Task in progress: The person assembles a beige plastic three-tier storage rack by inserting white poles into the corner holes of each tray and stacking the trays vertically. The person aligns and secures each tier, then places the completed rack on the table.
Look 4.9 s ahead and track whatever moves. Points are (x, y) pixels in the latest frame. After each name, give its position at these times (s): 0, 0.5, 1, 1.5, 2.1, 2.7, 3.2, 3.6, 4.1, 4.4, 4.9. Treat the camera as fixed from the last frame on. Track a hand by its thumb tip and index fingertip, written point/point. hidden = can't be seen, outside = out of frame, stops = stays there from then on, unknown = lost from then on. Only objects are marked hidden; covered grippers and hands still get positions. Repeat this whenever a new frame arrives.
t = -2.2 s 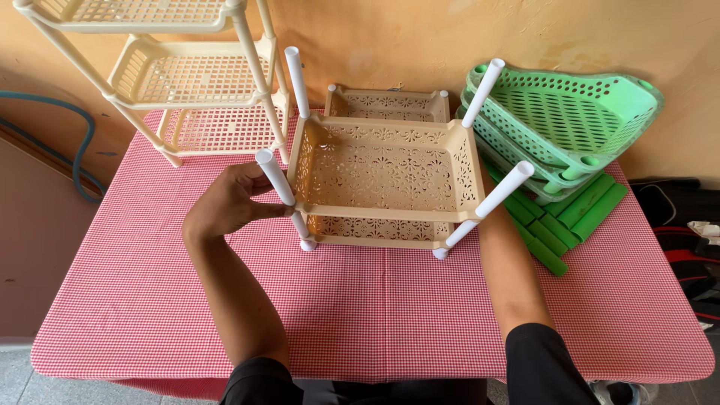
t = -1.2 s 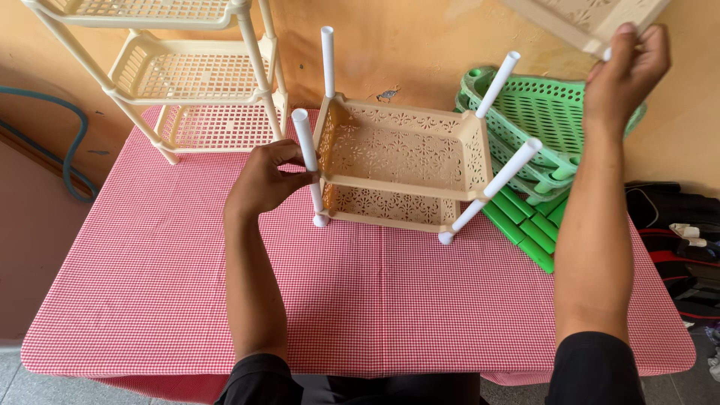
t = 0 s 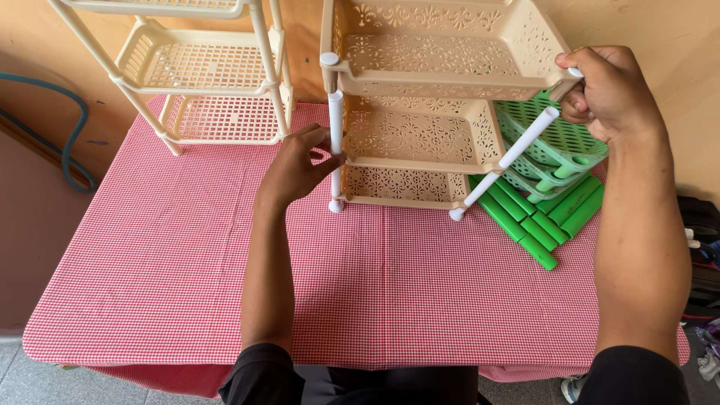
beige floral tray with white corner caps: (436, 47) (436, 53) (436, 51) (438, 45) (433, 47) (432, 46) (428, 49) (428, 51) (429, 53) (431, 54) (428, 59)
left hand: (344, 160)/(345, 146) (343, 160)/(343, 148) (348, 159)/(342, 145) (352, 156)/(345, 143) (311, 73)/(297, 46) (310, 68)/(331, 68) (301, 66)/(322, 55) (305, 6)/(318, 2) outside outside outside
right hand: (567, 58)/(574, 82) (566, 59)/(569, 83) (564, 59)/(570, 82) (569, 56)/(574, 80) (558, 63)/(566, 84) (554, 57)/(554, 78) (551, 57)/(551, 77) (551, 59)/(556, 83) (558, 58)/(565, 86) (558, 61)/(565, 92) (555, 64)/(556, 92)

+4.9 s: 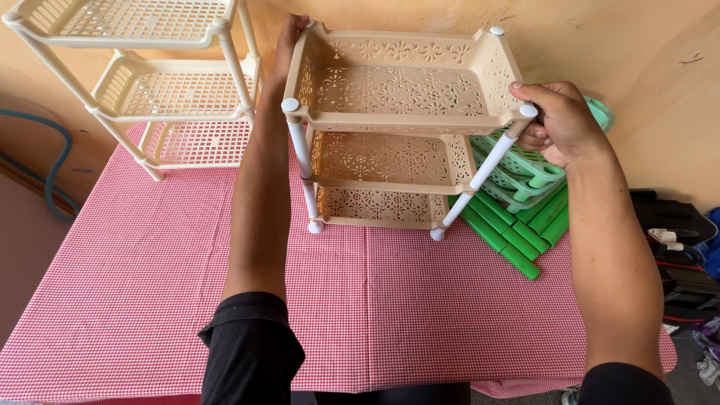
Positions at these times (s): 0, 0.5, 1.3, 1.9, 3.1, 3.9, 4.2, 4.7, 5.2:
beige plastic rack with white poles: (387, 165) (388, 163) (375, 160) (355, 158) (387, 154) (380, 139) stops
beige floral tray with white corner caps: (403, 82) (403, 86) (390, 88) (378, 89) (390, 67) (386, 54) stops
right hand: (519, 87)/(523, 113) (521, 86)/(523, 113) (524, 142)/(471, 167) (479, 188)/(439, 181) (497, 111)/(453, 154) (467, 82)/(441, 131) (457, 86)/(442, 135) (454, 91)/(428, 126) (456, 92)/(426, 123)

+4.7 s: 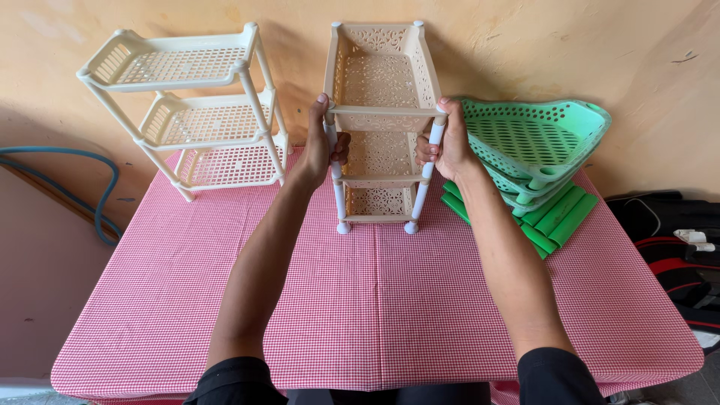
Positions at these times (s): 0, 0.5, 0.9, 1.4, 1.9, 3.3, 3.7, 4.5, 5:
beige plastic rack with white poles: (379, 150) (380, 150) (379, 150) (377, 152) (389, 148) (391, 176) (394, 161) (377, 171) (397, 160)
beige floral tray with white corner caps: (380, 73) (382, 75) (379, 75) (378, 78) (382, 86) (399, 111) (407, 105) (471, 185) (402, 229)
left hand: (321, 98)/(342, 134) (321, 99)/(336, 140) (322, 102)/(330, 144) (322, 104)/(330, 144) (376, 150)/(376, 139) (321, 192)/(324, 207) (311, 190)/(311, 205) (334, 202)/(320, 204) (330, 201)/(327, 193)
right hand: (446, 98)/(425, 133) (448, 99)/(423, 130) (456, 97)/(432, 137) (456, 97)/(433, 138) (502, 90)/(467, 107) (445, 229)/(445, 235) (443, 200)/(441, 197) (442, 186)/(441, 180) (455, 199)/(458, 187)

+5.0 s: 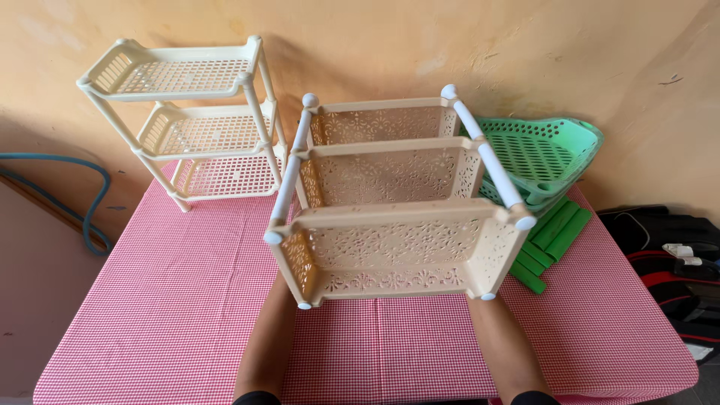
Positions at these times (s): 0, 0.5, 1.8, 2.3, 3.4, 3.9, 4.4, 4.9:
beige plastic rack with white poles: (390, 180) (358, 189) (383, 133) (416, 153) (391, 135) (377, 138) (376, 165) (362, 149)
beige floral tray with white corner caps: (396, 250) (348, 265) (451, 51) (524, 82) (434, 53) (386, 73) (393, 52) (362, 78)
left hand: (323, 221)/(320, 212) (322, 222)/(321, 217) (341, 186)/(336, 177) (421, 232)/(405, 220) (325, 140)/(319, 143) (289, 148)/(302, 159) (297, 165)/(307, 180) (283, 162)/(291, 166)
right hand: (448, 219)/(451, 207) (439, 191)/(446, 178) (449, 182)/(442, 193) (422, 194)/(417, 205) (452, 188)/(448, 203) (463, 174)/(442, 156) (348, 258)/(354, 245) (423, 215)/(429, 215)

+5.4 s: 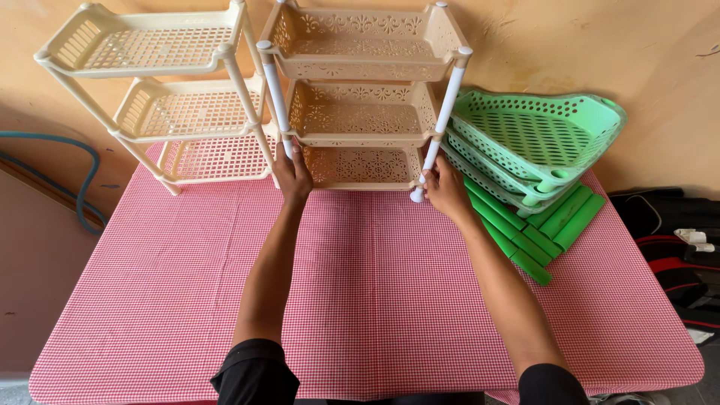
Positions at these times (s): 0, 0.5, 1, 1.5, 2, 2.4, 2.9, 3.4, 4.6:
beige floral tray with white corner caps: (360, 43) (362, 46) (368, 67) stops
left hand: (294, 145)/(298, 142) (300, 149)/(305, 144) (312, 165)/(283, 160) (357, 250)/(342, 216) (355, 249)/(341, 219) (354, 250)/(338, 220) (422, 331)/(437, 325) outside (353, 259)/(347, 244)
right hand: (425, 172)/(427, 162) (424, 168)/(426, 161) (424, 194)/(439, 189) (419, 262)/(424, 231) (419, 261)/(423, 231) (420, 262)/(424, 232) (420, 260)/(422, 230) (420, 262)/(422, 233) (536, 160)/(542, 157)

